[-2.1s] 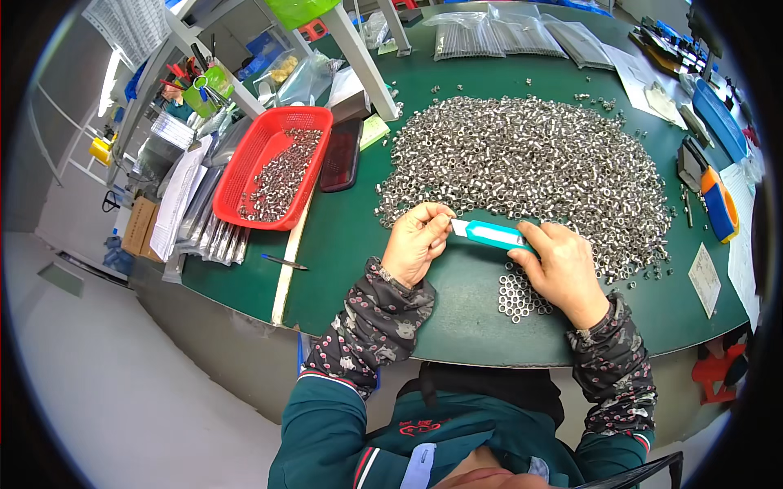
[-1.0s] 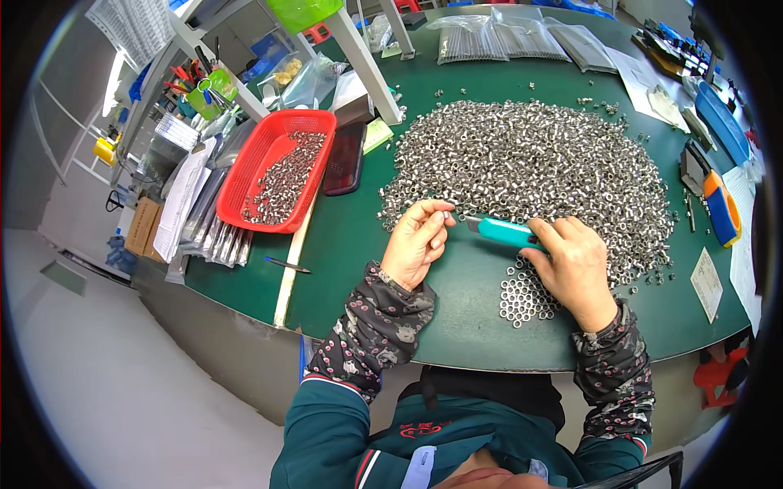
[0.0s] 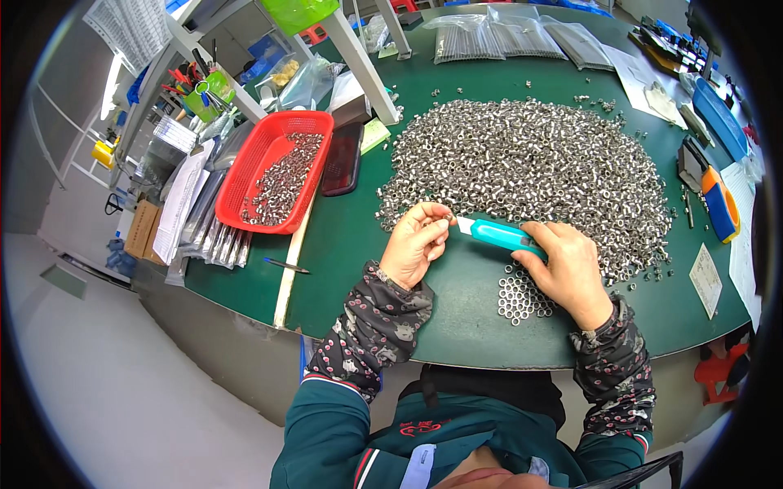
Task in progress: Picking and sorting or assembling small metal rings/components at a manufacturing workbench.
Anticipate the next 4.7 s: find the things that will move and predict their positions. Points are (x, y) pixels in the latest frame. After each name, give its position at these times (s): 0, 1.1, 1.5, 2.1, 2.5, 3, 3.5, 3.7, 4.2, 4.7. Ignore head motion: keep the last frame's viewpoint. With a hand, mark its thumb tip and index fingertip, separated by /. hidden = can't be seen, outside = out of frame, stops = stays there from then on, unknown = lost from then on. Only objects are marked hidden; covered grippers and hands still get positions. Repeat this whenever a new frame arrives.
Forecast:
teal utility knife: (499, 235) (518, 197) (518, 201) (503, 224) (497, 233) (494, 238) stops
small metal ring: (451, 220) (444, 237) hidden hidden hidden hidden hidden hidden hidden hidden
small metal ring: hidden hidden (504, 267) (455, 211) (450, 212) (452, 218) (451, 222) (451, 223) stops
left hand: (444, 222)/(445, 210) (446, 223)/(455, 222) (497, 276)/(502, 260) (440, 217)/(446, 209) (440, 209)/(447, 207) (444, 213)/(454, 213) (442, 211)/(453, 217) (443, 213)/(452, 219) (446, 214)/(452, 223) (443, 214)/(449, 228)
right hand: (519, 256)/(528, 231) (536, 223)/(546, 202) (536, 226)/(546, 205) (522, 245)/(531, 224) (516, 252)/(524, 231) stops

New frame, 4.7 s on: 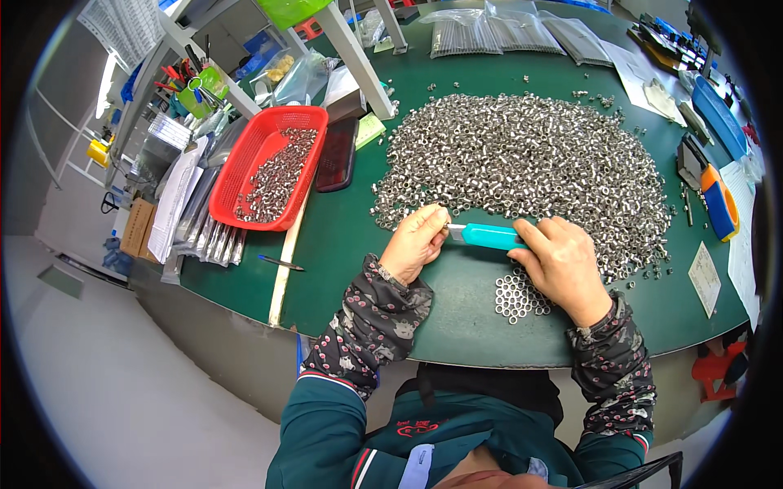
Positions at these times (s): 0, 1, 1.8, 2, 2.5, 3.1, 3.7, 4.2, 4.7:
small metal ring: (447, 225) (461, 250) (446, 213) (447, 213) (448, 215) (449, 217) (449, 216) (440, 210) (442, 209)
left hand: (440, 209)/(447, 224) (466, 241)/(455, 259) (440, 211)/(442, 207) (442, 211)/(444, 207) (442, 210)/(446, 208) (442, 210)/(448, 208) (442, 210)/(449, 216) (430, 201)/(442, 214) (433, 204)/(447, 203)
right hand: (516, 254)/(522, 232) (540, 244)/(534, 227) (516, 252)/(523, 234) (512, 251)/(520, 238) (513, 251)/(517, 239) (515, 248)/(523, 227) (519, 247)/(525, 224) (524, 255)/(529, 231) (523, 248)/(530, 226)

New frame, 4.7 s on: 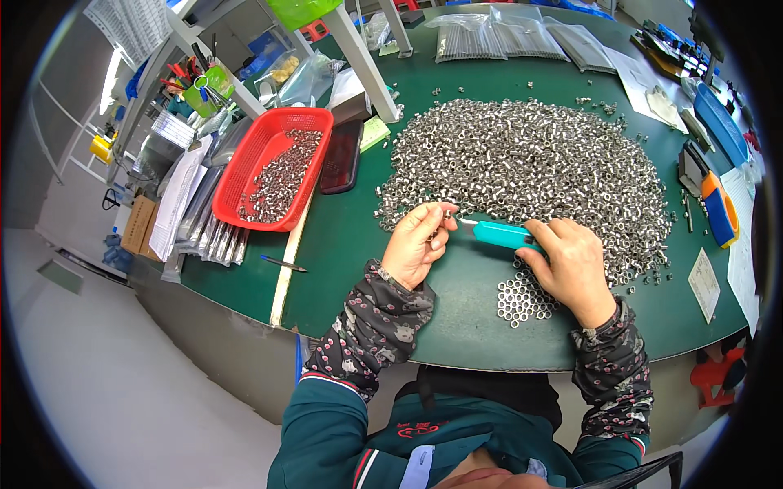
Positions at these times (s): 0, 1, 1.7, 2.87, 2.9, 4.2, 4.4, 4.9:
teal utility knife: (502, 235) (495, 239) (491, 235) (493, 235) (493, 235) (488, 242) (498, 228) (510, 219)
right hand: (525, 253)/(533, 231) (516, 255)/(524, 245) (510, 257)/(523, 239) (513, 257)/(524, 241) (513, 258)/(525, 242) (508, 263)/(520, 247) (517, 252)/(529, 233) (527, 241)/(537, 224)

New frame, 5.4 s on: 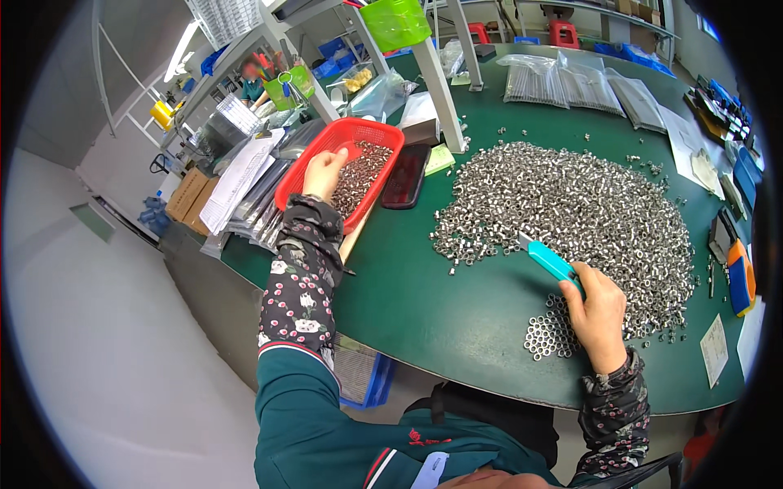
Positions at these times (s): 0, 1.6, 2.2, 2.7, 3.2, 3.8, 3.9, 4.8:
teal utility knife: (551, 260) (560, 278) hidden hidden hidden (554, 282) stops
left hand: (344, 152)/(342, 163) (402, 157)/(418, 145) (407, 159)/(421, 147) (407, 157)/(418, 146) (405, 158)/(421, 145) (403, 157)/(417, 145) stops
right hand: (563, 285)/(573, 270) (569, 300)/(582, 281) unknown

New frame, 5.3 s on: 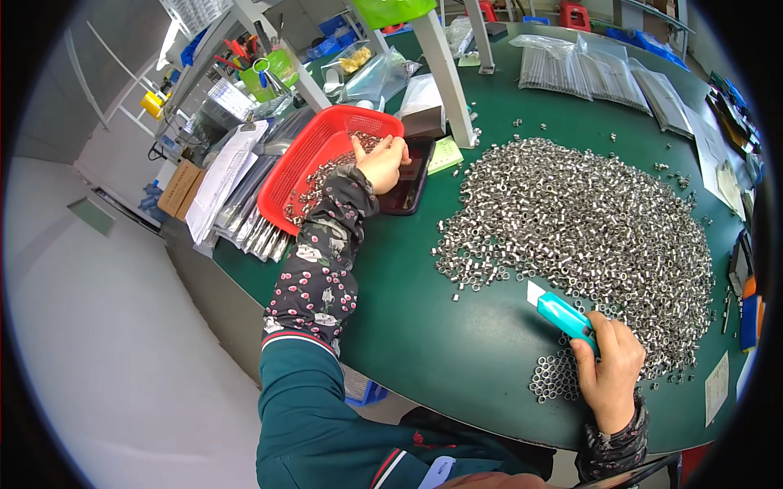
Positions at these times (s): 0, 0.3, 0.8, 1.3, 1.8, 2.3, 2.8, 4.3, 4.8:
teal utility knife: (564, 315) (564, 310) (568, 308) (584, 274) (581, 274) (555, 296) stops
small metal ring: hidden hidden hidden (534, 348) (538, 345) (512, 260) (515, 272) (511, 267) (510, 267)
left hand: (381, 170)/(400, 159) (379, 179)/(401, 168) (370, 178)/(386, 163) (497, 352)/(511, 334) (533, 337)/(533, 326) (501, 257)/(506, 257) (510, 268)/(514, 264) (501, 261)/(511, 259) (501, 260)/(511, 265)
right hand: (574, 342)/(591, 320) (574, 337)/(591, 318) (580, 335)/(594, 316) (594, 304)/(606, 288) (591, 303)/(605, 286) (569, 323)/(583, 307) (562, 327)/(574, 311) (567, 326)/(584, 308) (567, 326)/(583, 308)

